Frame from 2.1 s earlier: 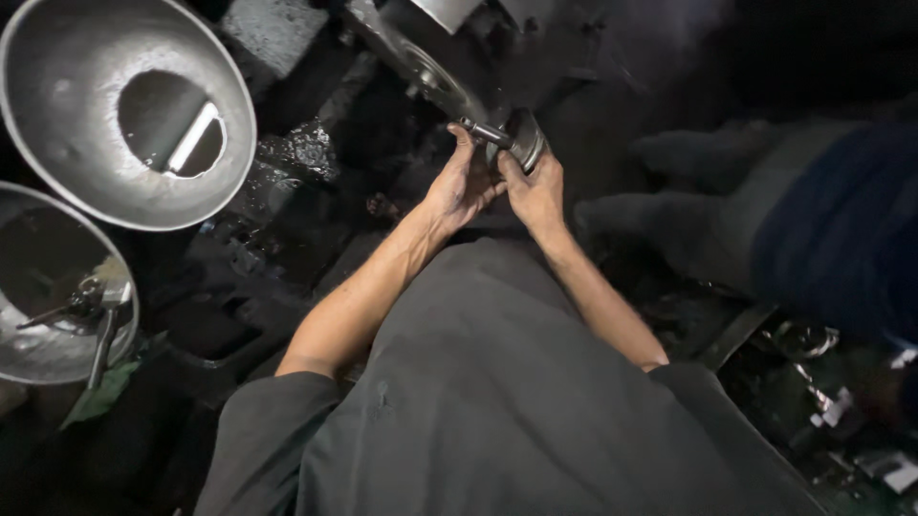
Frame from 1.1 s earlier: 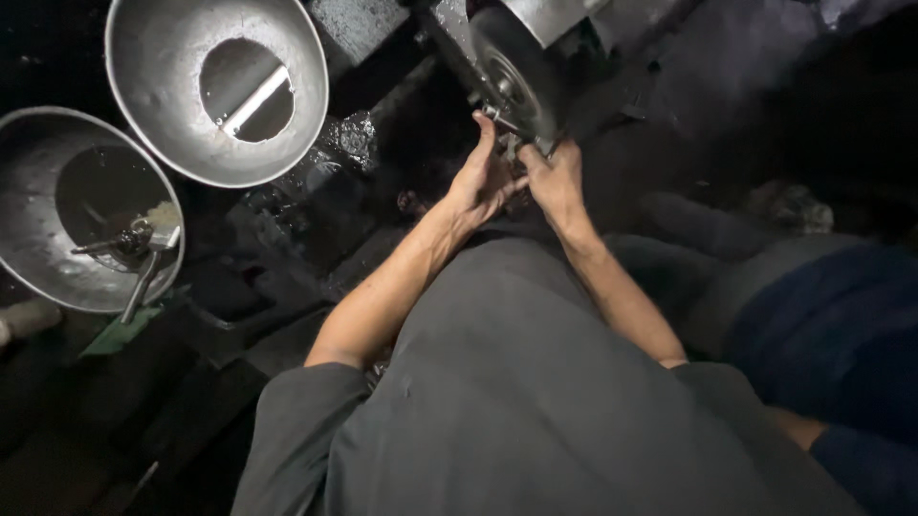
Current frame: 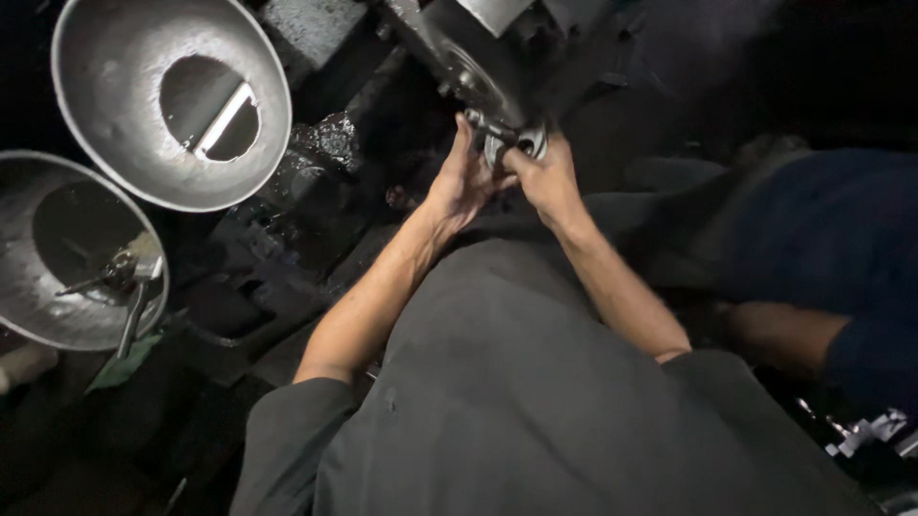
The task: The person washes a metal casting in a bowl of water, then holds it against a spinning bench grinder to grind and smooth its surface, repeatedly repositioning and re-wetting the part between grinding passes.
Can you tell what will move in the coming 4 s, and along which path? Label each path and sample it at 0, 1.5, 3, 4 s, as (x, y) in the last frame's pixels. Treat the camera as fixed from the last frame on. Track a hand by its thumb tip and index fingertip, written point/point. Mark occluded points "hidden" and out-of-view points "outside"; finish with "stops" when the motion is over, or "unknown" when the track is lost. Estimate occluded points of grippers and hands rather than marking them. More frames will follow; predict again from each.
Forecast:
round metal casting with long shaft: (516, 142) (482, 111) (487, 106) (506, 123)
left hand: (460, 121)/(513, 120) (425, 97)/(476, 94) (429, 87)/(479, 96) (447, 109)/(490, 110)
right hand: (508, 152)/(510, 124) (486, 130)/(507, 97) (488, 127)/(489, 120) (500, 147)/(507, 124)

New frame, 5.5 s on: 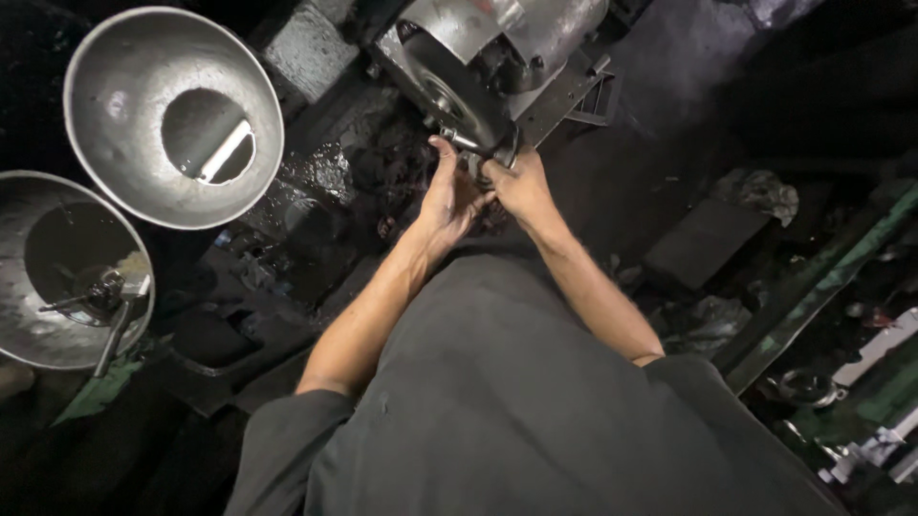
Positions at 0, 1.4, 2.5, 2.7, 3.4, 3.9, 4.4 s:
round metal casting with long shaft: (495, 152) (511, 191) (270, 349) (184, 421) outside outside outside
paintbrush with dark handle: (126, 302) (126, 302) (126, 302) (134, 302) outside outside outside
left hand: (433, 139)/(490, 138) (506, 168)/(523, 180) (248, 342)/(261, 305) (147, 444)/(169, 392) outside outside outside
right hand: (486, 165)/(490, 134) (501, 167)/(504, 167) (221, 333)/(220, 332) (175, 307)/(121, 298) outside outside outside

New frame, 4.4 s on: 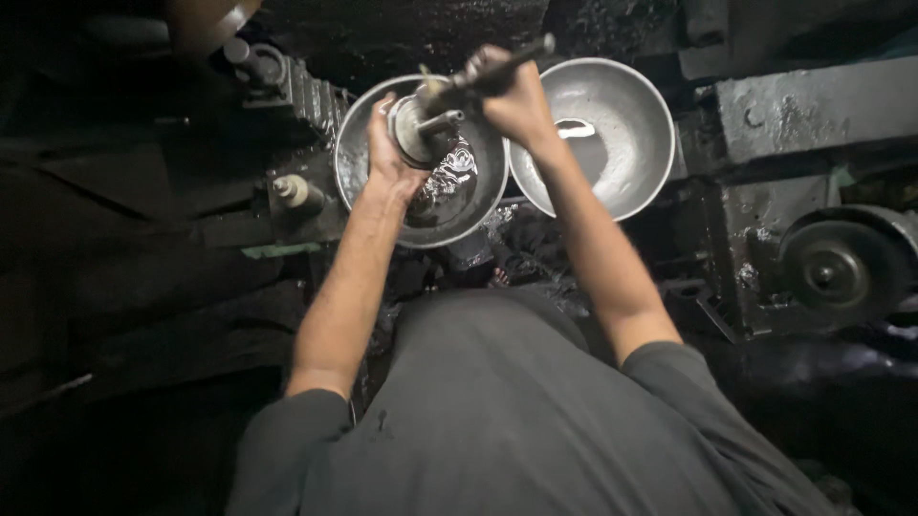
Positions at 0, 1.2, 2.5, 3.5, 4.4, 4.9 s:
round metal casting with long shaft: (420, 129) (412, 135) (416, 138) (438, 148) (433, 157) (433, 157)
metal crank casting with bored boss and shaft: (422, 204) (422, 204) (422, 204) (422, 204) (436, 192) (436, 181)
paintbrush with dark handle: (480, 75) (465, 163) (520, 113) (454, 196) stops
left hand: (386, 91)/(429, 83) (374, 106)/(409, 95) (402, 109)/(426, 98) (435, 147)/(421, 131) (414, 209)/(399, 185) (425, 192)/(409, 154)
right hand: (468, 98)/(466, 84) (461, 171)/(455, 164) (500, 118)/(508, 111) (483, 251)/(475, 232) (529, 241)/(519, 231) (517, 254)/(508, 245)

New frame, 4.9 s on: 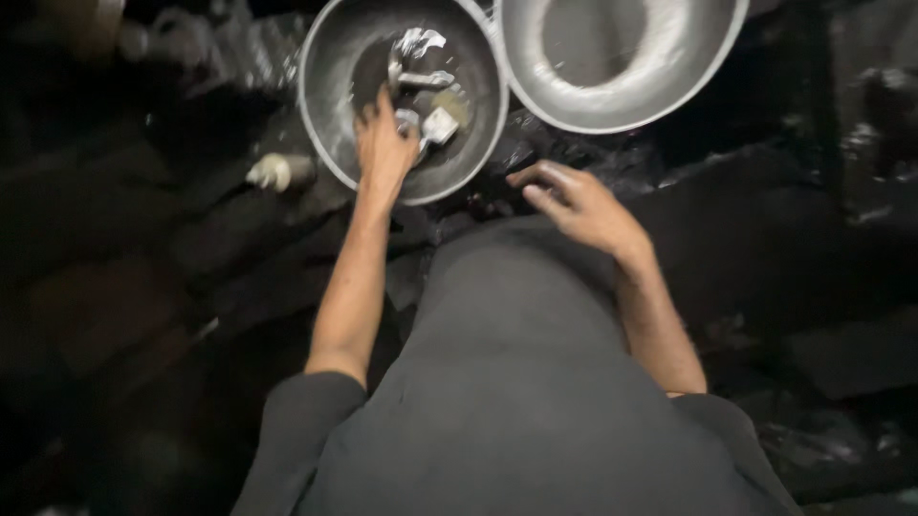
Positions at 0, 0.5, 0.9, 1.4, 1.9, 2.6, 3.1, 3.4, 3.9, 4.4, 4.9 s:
metal crank casting with bored boss and shaft: (402, 126) (343, 137) (305, 109) (186, 116) (397, 121) (375, 118) (427, 157) (475, 192) (701, 259) outside outside
left hand: (413, 119)/(380, 75) (347, 115)/(314, 71) (274, 71)/(312, 46) (171, 84)/(213, 50) (352, 89)/(337, 52) (352, 45)/(353, 35) (367, 54)/(381, 43) (427, 105)/(442, 89) (627, 210)/(623, 148) (753, 221)/(752, 204) (801, 227)/(822, 250)
right hand: (525, 192)/(514, 179) (523, 208)/(513, 196) (533, 217)/(523, 205) (541, 208)/(531, 198) (529, 195)/(520, 188) (530, 179)/(521, 168) (508, 204)/(501, 193) (528, 238)/(523, 226) (622, 177)/(608, 172) (797, 232)/(790, 222) (876, 287)/(877, 257)

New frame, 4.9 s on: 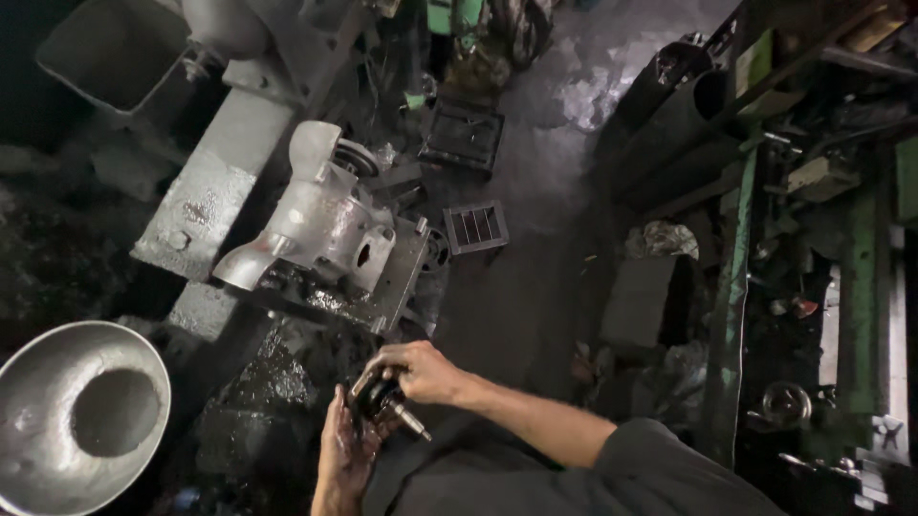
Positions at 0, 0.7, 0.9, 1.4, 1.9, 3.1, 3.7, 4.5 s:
metal crank casting with bored boss and shaft: (380, 397) (353, 423) (340, 412) (361, 404) (394, 371) (346, 336) (331, 341) (342, 334)
left hand: (338, 386)/(375, 377) (352, 388)/(367, 385) (331, 392)/(350, 377) (344, 381)/(360, 372) (357, 366)/(372, 351) (331, 345)/(335, 317) (308, 361)/(316, 321) (321, 358)/(345, 322)
right hand: (406, 373)/(369, 370) (363, 420)/(334, 410) (330, 442)/(338, 378) (350, 422)/(349, 418) (410, 403)/(380, 374) (365, 333)/(341, 336) (350, 345)/(329, 344) (357, 340)/(337, 343)

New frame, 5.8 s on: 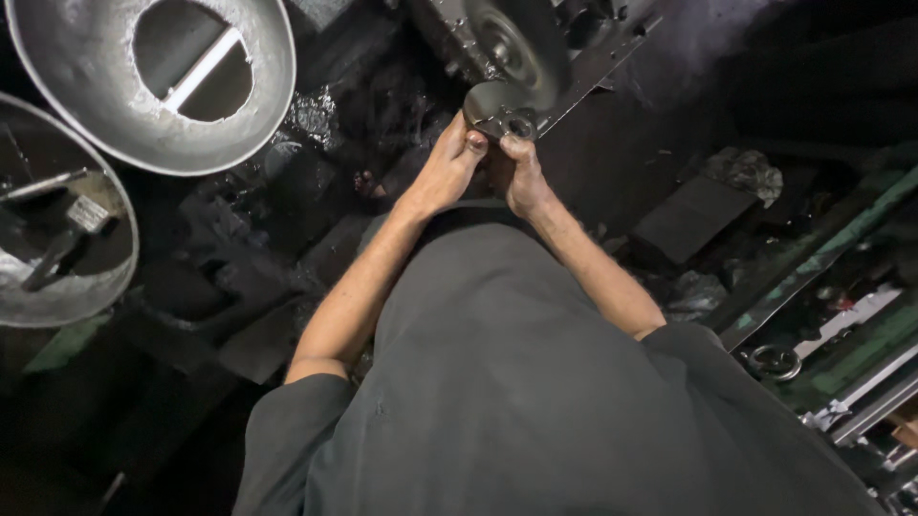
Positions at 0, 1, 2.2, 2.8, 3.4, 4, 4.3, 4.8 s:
metal crank casting with bored boss and shaft: (499, 112) (536, 128) (559, 201) (522, 131) (559, 190) (519, 120) (514, 116) (523, 120)
left hand: (481, 138)/(490, 104) (521, 123)/(534, 129) (519, 192)/(547, 177) (510, 145)/(516, 131) (519, 214)/(546, 161) (480, 94)/(522, 115) (480, 92)/(505, 96) (496, 107)/(506, 100)
right hand: (504, 136)/(471, 123) (547, 139)/(513, 124) (549, 250)/(541, 203) (532, 140)/(499, 134) (556, 243)/(539, 187) (519, 128)/(503, 112) (516, 124)/(495, 106) (521, 139)/(505, 115)

